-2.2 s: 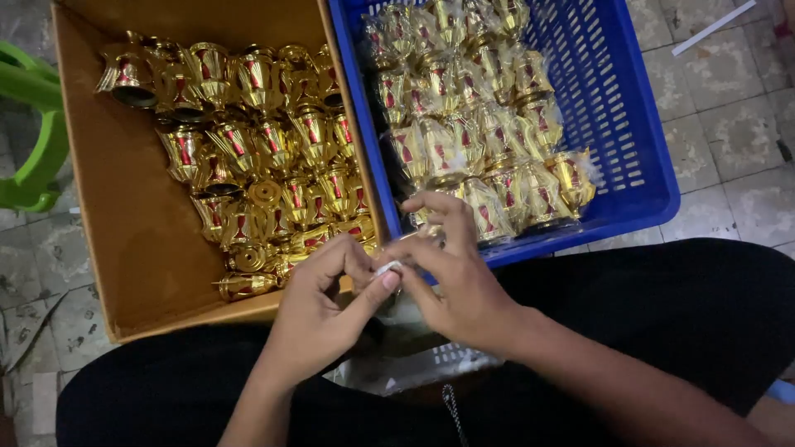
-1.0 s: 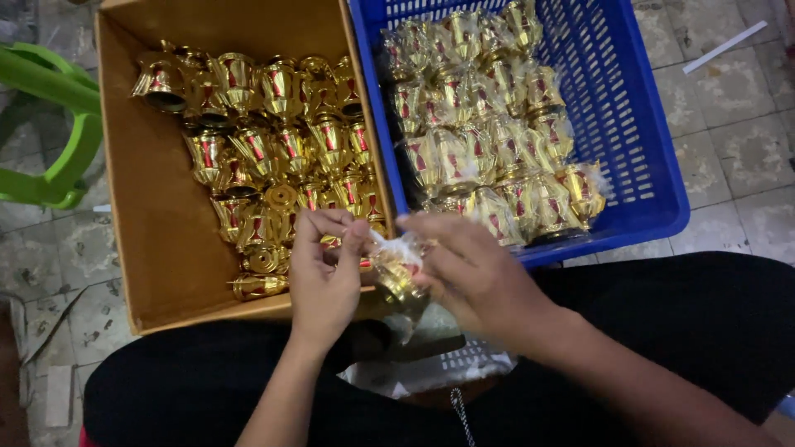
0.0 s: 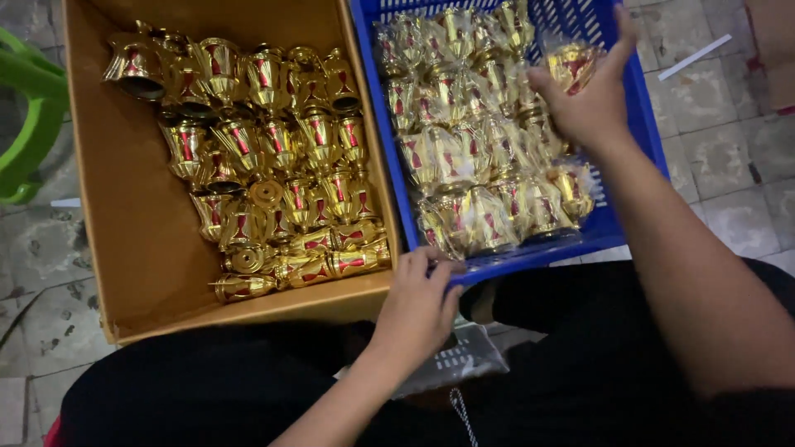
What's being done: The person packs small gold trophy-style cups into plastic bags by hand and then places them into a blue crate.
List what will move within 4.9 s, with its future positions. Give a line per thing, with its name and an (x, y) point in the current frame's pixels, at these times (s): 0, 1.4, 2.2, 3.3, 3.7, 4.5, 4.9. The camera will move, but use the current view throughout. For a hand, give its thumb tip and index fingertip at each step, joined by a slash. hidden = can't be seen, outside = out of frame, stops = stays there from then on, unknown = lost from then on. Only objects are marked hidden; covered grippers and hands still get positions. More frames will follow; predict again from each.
gold trophy cup in clear bag: (573, 68) (528, 92) (524, 92) (515, 96) stops
gold trophy cup with red panels: (241, 225) (241, 225) (241, 225) (241, 225) (241, 225) (250, 200) (257, 184)
left hand: (462, 291)/(461, 269) (424, 316)/(453, 269) (419, 315)/(453, 271) (454, 310)/(454, 272) (409, 268)/(414, 247) (290, 239)/(282, 214) (240, 234)/(194, 191)
right hand: (526, 72)/(619, 8) (511, 123)/(514, 109) (511, 130)/(514, 108) (562, 79)/(564, 86) (310, 86)/(292, 83) (247, 225)/(251, 213) (295, 184)/(290, 183)

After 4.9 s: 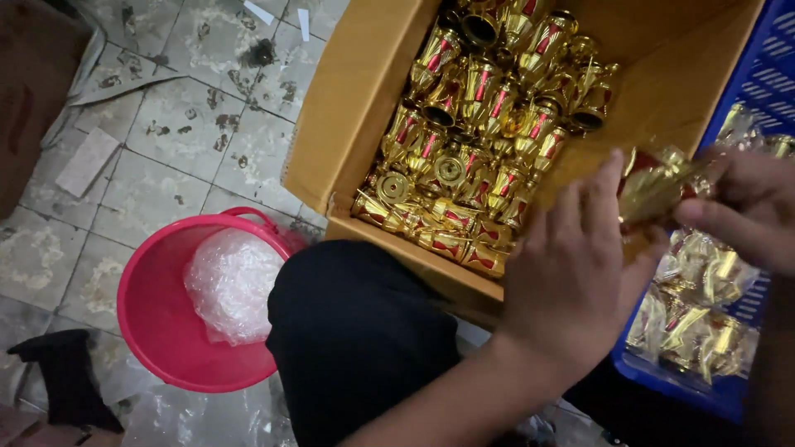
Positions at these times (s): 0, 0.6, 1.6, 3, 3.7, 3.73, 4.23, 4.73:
gold trophy cup with red panels: (658, 189) (635, 185) (721, 225) (741, 351) (706, 377) (700, 376) (735, 343) (771, 360)
round gold trophy lid: (448, 170) (448, 170) (723, 126) outside (726, 429) (720, 428) outside outside
left hand: (662, 243)/(610, 155) (663, 240)/(599, 157) (719, 263)/(686, 192) (774, 412)/(748, 332) (672, 410)/(736, 354) (667, 409)/(728, 354) (772, 402)/(744, 320) outside/(768, 328)
right hand: (676, 211)/(649, 199) (622, 181)/(599, 197) (731, 138)/(760, 91) outside (677, 444)/outside (674, 443)/outside outside outside

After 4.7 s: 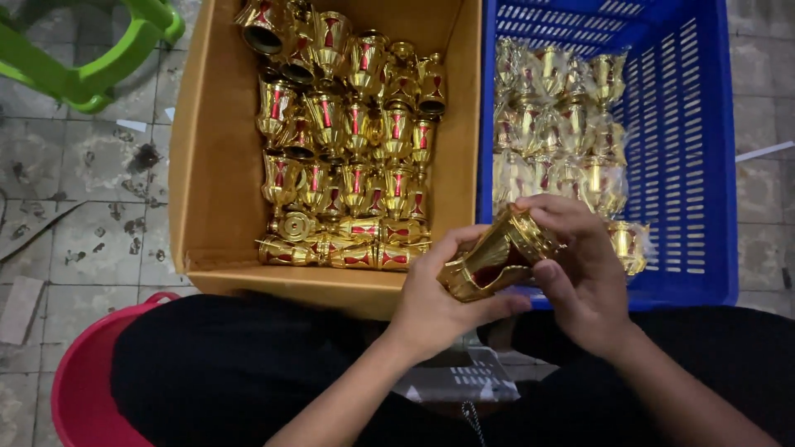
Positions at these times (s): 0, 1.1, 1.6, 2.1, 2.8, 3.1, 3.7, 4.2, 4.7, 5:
gold trophy cup with red panels: (494, 258) hidden hidden (549, 274) outside (539, 317) (547, 322) (745, 293) (513, 270) (469, 294)
clear plastic bag: hidden hidden (166, 371) (146, 396) (154, 341) (496, 252) (473, 226) (481, 202) (491, 254) (496, 263)
left hand: (525, 300)/(502, 232) (170, 366)/(145, 372) (158, 363)/(147, 372) (116, 414)/(120, 394) (83, 256)/(3, 384) (527, 268)/(484, 189) (431, 186)/(430, 181) (419, 233)/(467, 160) (479, 296)/(528, 218) (468, 288)/(512, 224)

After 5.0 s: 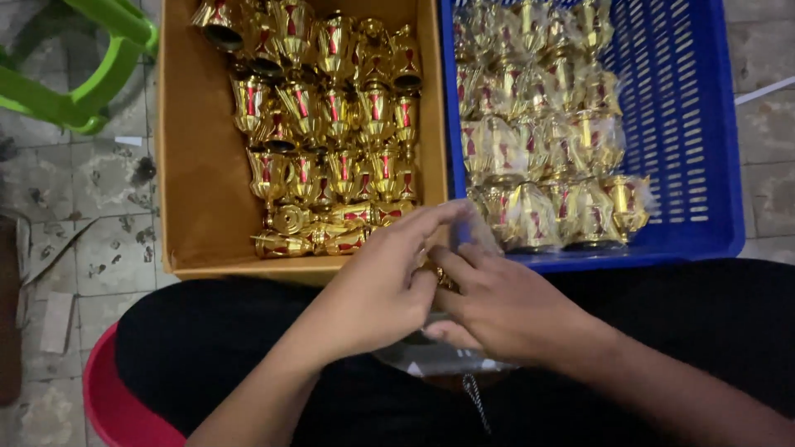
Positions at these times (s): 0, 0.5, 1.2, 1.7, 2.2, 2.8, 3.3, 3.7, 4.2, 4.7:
gold trophy cup with red panels: (445, 276) (448, 272) (480, 256) (496, 282) (502, 299) (497, 244) (492, 239) (489, 241) (481, 246) (464, 262)
clear plastic bag: (462, 242) (456, 255) (497, 235) (509, 269) (516, 277) (510, 217) (497, 205) (476, 221) (486, 214) (462, 243)
left hand: (428, 271)/(470, 201) (448, 248)/(434, 159) (470, 260)/(493, 258) (496, 284)/(505, 291) (505, 294)/(483, 314) (469, 209)/(501, 228) (411, 178)/(455, 156) (406, 172)/(462, 159) (410, 172)/(459, 165) (398, 184)/(423, 215)
right hand: (428, 334)/(429, 292) (461, 318)/(424, 274) (558, 263)/(549, 259) (497, 320)/(481, 205) (495, 300)/(486, 264) (605, 169)/(595, 162) (613, 161)/(613, 133) (510, 253)/(490, 173) (579, 184)/(544, 165) (500, 195)/(494, 203)

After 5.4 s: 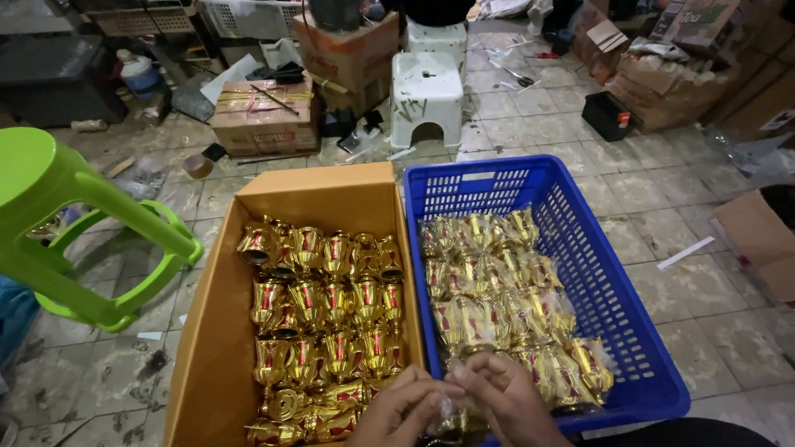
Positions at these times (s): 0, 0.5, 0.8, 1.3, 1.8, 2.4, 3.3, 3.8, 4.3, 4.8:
gold trophy cup with red panels: (453, 425) (438, 435) (430, 442) (425, 435) (430, 417) (434, 414) (432, 390) (435, 346) (430, 400) (434, 394)
clear plastic bag: (451, 412) (438, 422) (432, 431) (424, 428) (432, 411) (436, 410) (426, 384) (437, 348) (431, 396) (434, 394)
left hand: (444, 399)/(463, 392) (443, 410)/(439, 398) (451, 414)/(414, 406) (434, 403)/(404, 406) (434, 385)/(403, 395) (436, 391)/(426, 395) (397, 363)/(391, 370) (444, 377)/(433, 384) (436, 370)/(429, 375) (438, 370)/(412, 355)
right hand: (456, 373)/(458, 382) (443, 400)/(415, 390) (439, 408)/(433, 377) (433, 396)/(438, 410) (433, 408)/(418, 378) (444, 402)/(438, 378) (441, 399)/(449, 399) (452, 378)/(454, 372) (414, 440)/(428, 368) (440, 422)/(446, 368)

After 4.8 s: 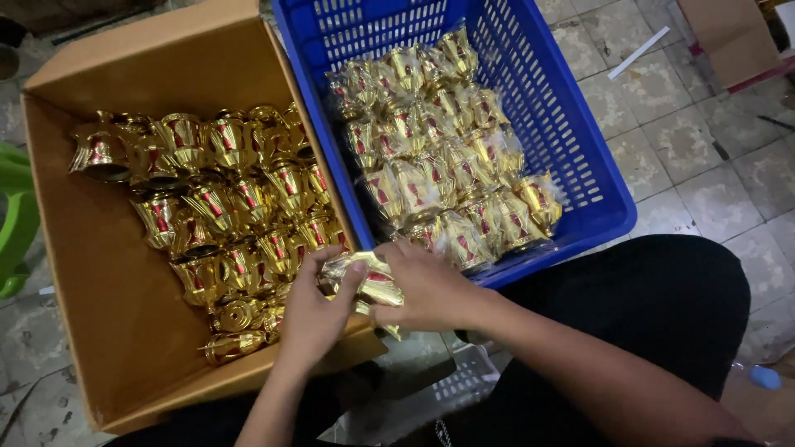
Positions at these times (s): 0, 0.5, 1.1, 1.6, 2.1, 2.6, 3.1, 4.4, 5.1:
gold trophy cup with red panels: (364, 286) (366, 288) (340, 271) (504, 114) (508, 136) (515, 85) (507, 112) (496, 144) (497, 143)
clear plastic bag: (364, 286) (366, 288) (340, 269) (504, 114) (508, 136) (515, 85) (507, 110) (496, 144) (497, 143)
left hand: (361, 261)/(334, 248) (328, 254)/(341, 248) (331, 259)/(328, 248) (356, 248)/(339, 222) (359, 245)/(355, 227) (484, 167)/(487, 148) (485, 165)/(472, 122) (391, 176)/(397, 149) (383, 215)/(373, 142)
right hand: (372, 316)/(375, 253) (372, 236)/(391, 240) (342, 329)/(363, 231) (492, 140)/(497, 80) (498, 148)/(512, 100) (506, 108)/(488, 68) (500, 140)/(494, 94) (487, 149)/(471, 127) (486, 134)/(472, 104)

